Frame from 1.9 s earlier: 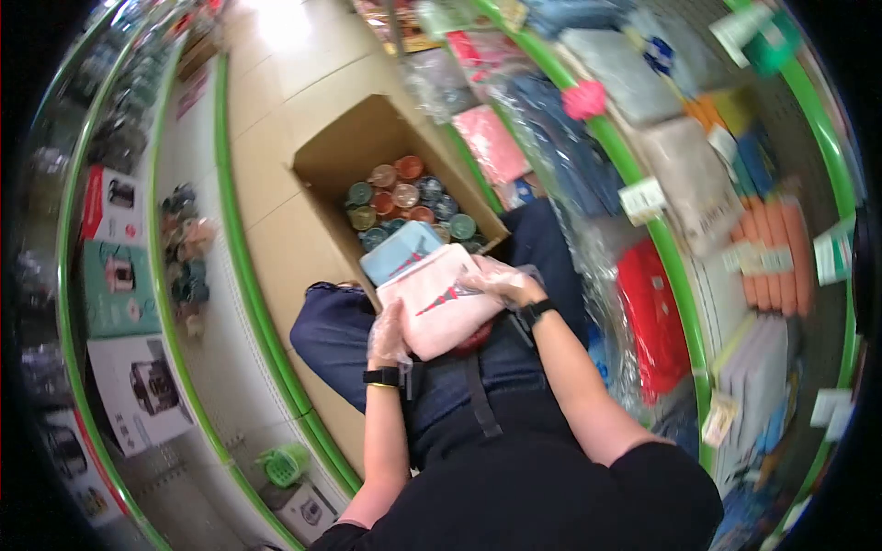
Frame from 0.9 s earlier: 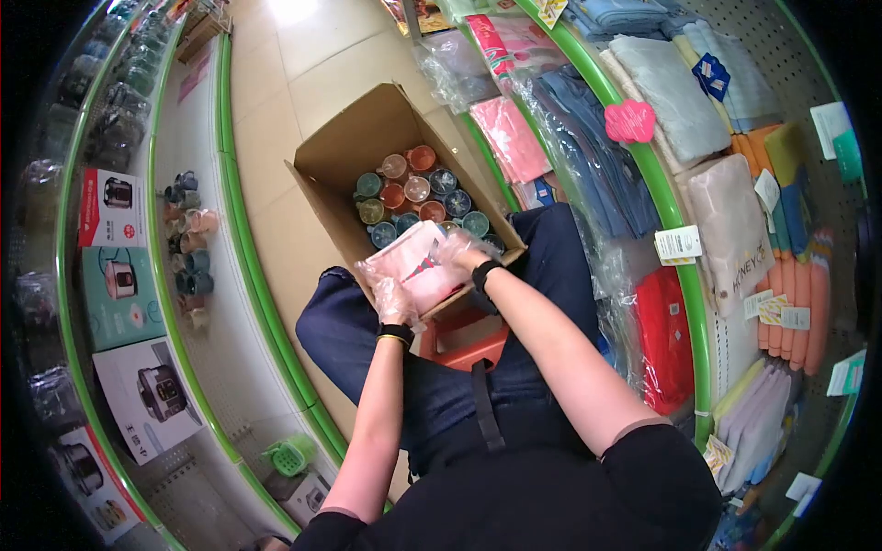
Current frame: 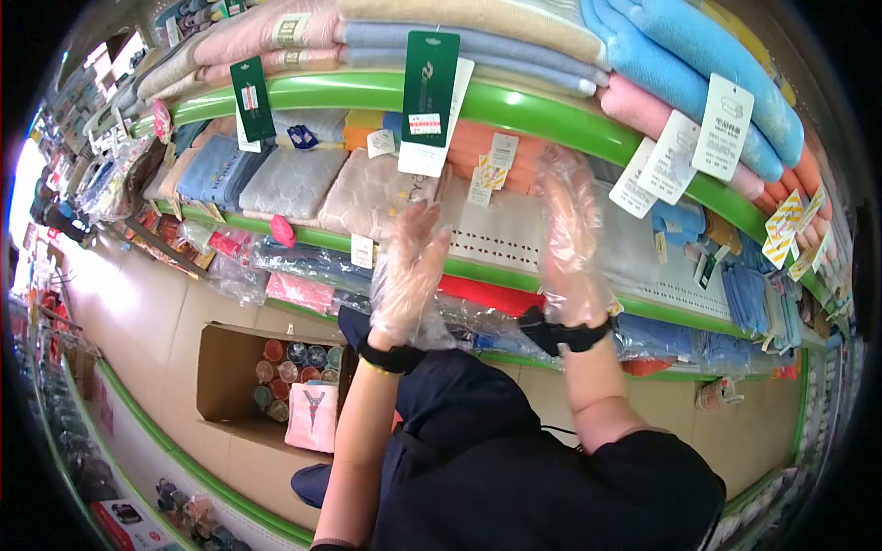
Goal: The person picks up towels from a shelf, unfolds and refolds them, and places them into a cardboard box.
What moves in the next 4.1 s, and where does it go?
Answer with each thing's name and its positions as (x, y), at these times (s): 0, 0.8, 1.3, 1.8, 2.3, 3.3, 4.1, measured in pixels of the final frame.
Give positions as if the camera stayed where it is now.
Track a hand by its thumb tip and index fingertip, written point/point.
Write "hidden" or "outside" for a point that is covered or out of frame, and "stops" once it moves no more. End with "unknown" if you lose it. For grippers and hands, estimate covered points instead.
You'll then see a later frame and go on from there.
stack of orange striped towels: (496, 158) (507, 144) (503, 141) (503, 135) (470, 138) (296, 363) (213, 394)
left hand: (444, 235)/(427, 204) (466, 164)/(481, 165) (475, 154)/(495, 160) (528, 163)/(512, 141) (515, 178)/(468, 143) (340, 421)/(317, 397) (241, 412)/(240, 406)

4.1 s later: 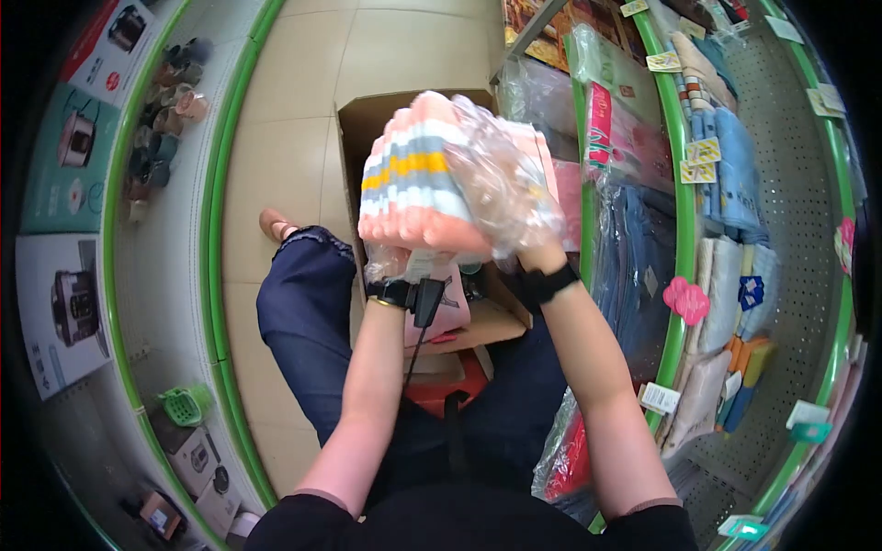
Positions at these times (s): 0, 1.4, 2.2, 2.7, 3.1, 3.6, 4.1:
stack of orange striped towels: (434, 179) (458, 226) (455, 220) (457, 214) stops
left hand: (400, 207)/(404, 196) (445, 266)/(453, 262) (467, 273)/(471, 279) (483, 289)/(477, 281) (412, 191)/(407, 192) (413, 215)/(411, 226) (419, 206)/(426, 212)
right hand: (446, 165)/(461, 120) (452, 237)/(451, 204) (451, 227)/(453, 204) (474, 219)/(476, 222) (466, 220)/(470, 216) (464, 223)/(473, 210) (450, 210)/(461, 184)

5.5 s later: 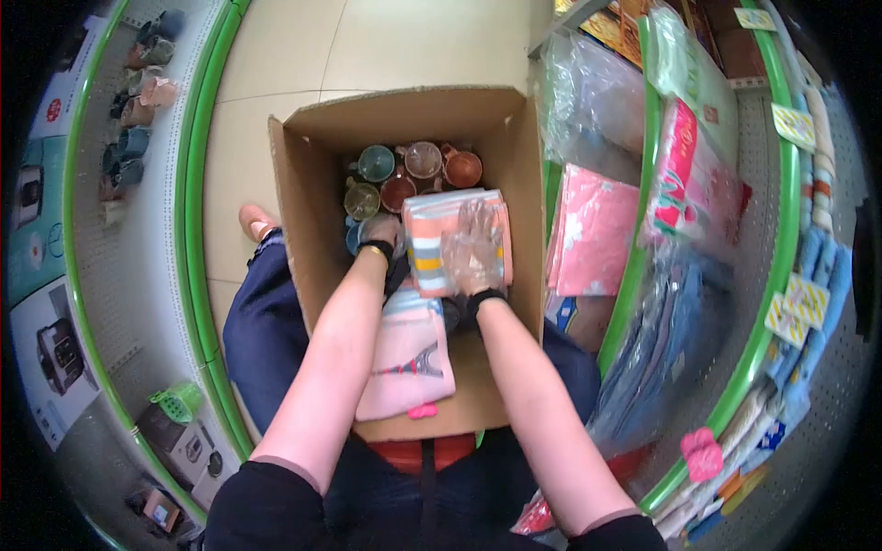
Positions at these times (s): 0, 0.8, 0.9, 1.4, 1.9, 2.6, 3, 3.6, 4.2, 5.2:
stack of beige HONEY towels: (676, 514) (676, 514) (676, 514) (679, 514) outside outside outside outside outside (401, 380)
left hand: (392, 225)/(389, 224) (427, 390)/(428, 363) (427, 394)/(430, 367) (415, 398)/(409, 387) outside/(501, 518) outside outside outside outside (359, 377)/(357, 355)
right hand: (448, 234)/(472, 203) (557, 544)/(568, 523) outside (638, 533)/(677, 534) outside outside outside outside outside (435, 423)/(433, 385)

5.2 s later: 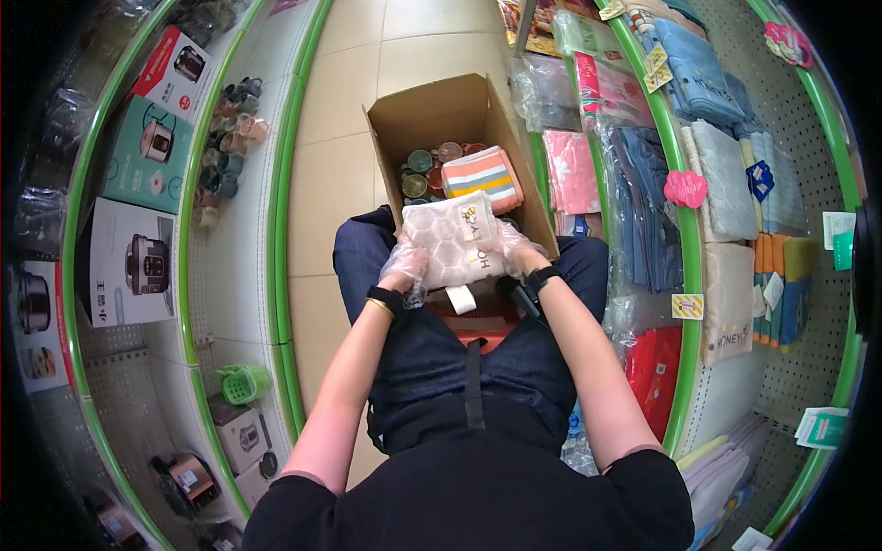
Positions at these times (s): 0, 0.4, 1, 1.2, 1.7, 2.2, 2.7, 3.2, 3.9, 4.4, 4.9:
stack of beige HONEY towels: (729, 300) (729, 300) (729, 300) (729, 300) (733, 300) (735, 299) (610, 347) (509, 322) (547, 330) (528, 318) (506, 361)
left hand: (422, 241)/(420, 235) (425, 262)/(422, 259) (523, 285)/(518, 252) (536, 305)/(537, 271) (527, 314)/(530, 290) (529, 325)/(534, 301) (485, 302)/(542, 298) (460, 345)/(461, 299) (503, 348)/(462, 305) (462, 331)/(456, 293) (474, 374)/(450, 334)
right hand: (478, 249)/(473, 226) (481, 246)/(491, 233) (750, 362)/(754, 355) (753, 367)/(747, 348) (746, 333)/(743, 320) (747, 335)/(741, 324) (639, 400)/(647, 365) (549, 361)/(578, 304) (578, 358)/(602, 326) (573, 362)/(617, 301) (596, 387)/(603, 365)

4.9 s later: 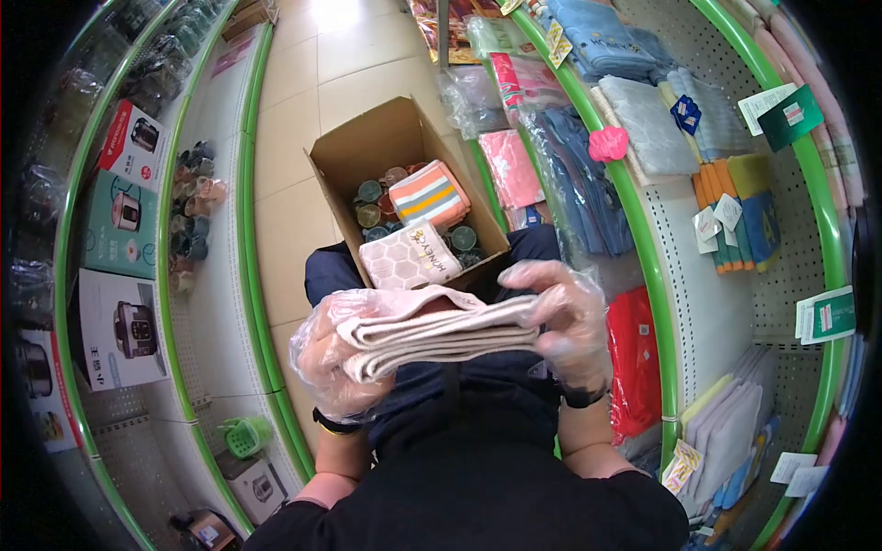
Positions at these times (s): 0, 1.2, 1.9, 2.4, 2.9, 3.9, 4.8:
stack of beige HONEY towels: (438, 331) (430, 309) (454, 311) (456, 316) (456, 317) (405, 248) (407, 257)
left hand: (404, 343)/(379, 313) (372, 305)/(364, 278) (377, 282)/(390, 264) (405, 311)/(423, 304) (403, 308)/(417, 299) (371, 244)/(377, 240) (389, 290)/(383, 284)
right hand: (532, 336)/(537, 315) (511, 319)/(506, 310) (507, 263)/(502, 249) (512, 258)/(499, 251) (512, 260)/(505, 265) (431, 249)/(428, 235) (443, 244)/(459, 239)

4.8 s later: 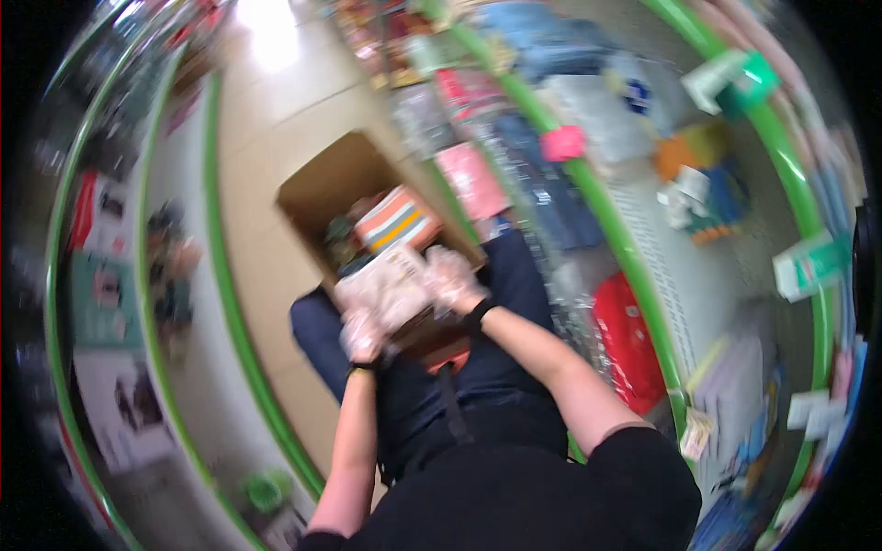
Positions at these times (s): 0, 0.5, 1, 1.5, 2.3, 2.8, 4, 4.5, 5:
stack of pale gray honeycomb towels: (597, 120) (597, 120) (597, 120) (600, 115) (563, 138) (434, 341) (466, 333) (382, 288) (386, 291)
left hand: (377, 324)/(370, 319) (369, 310)/(349, 288) (348, 323)/(337, 312) (359, 321)/(348, 305) (361, 321)/(362, 307) (375, 368)/(389, 311) (425, 351)/(425, 323) (359, 313)/(341, 301) (368, 329)/(342, 309)
right hand: (420, 271)/(434, 263) (651, 189)/(658, 176) (646, 153)/(630, 163) (653, 146)/(631, 149) (632, 167)/(604, 153) (504, 359)/(490, 341) (481, 302)/(497, 270) (415, 286)/(416, 262) (496, 207)/(501, 193)

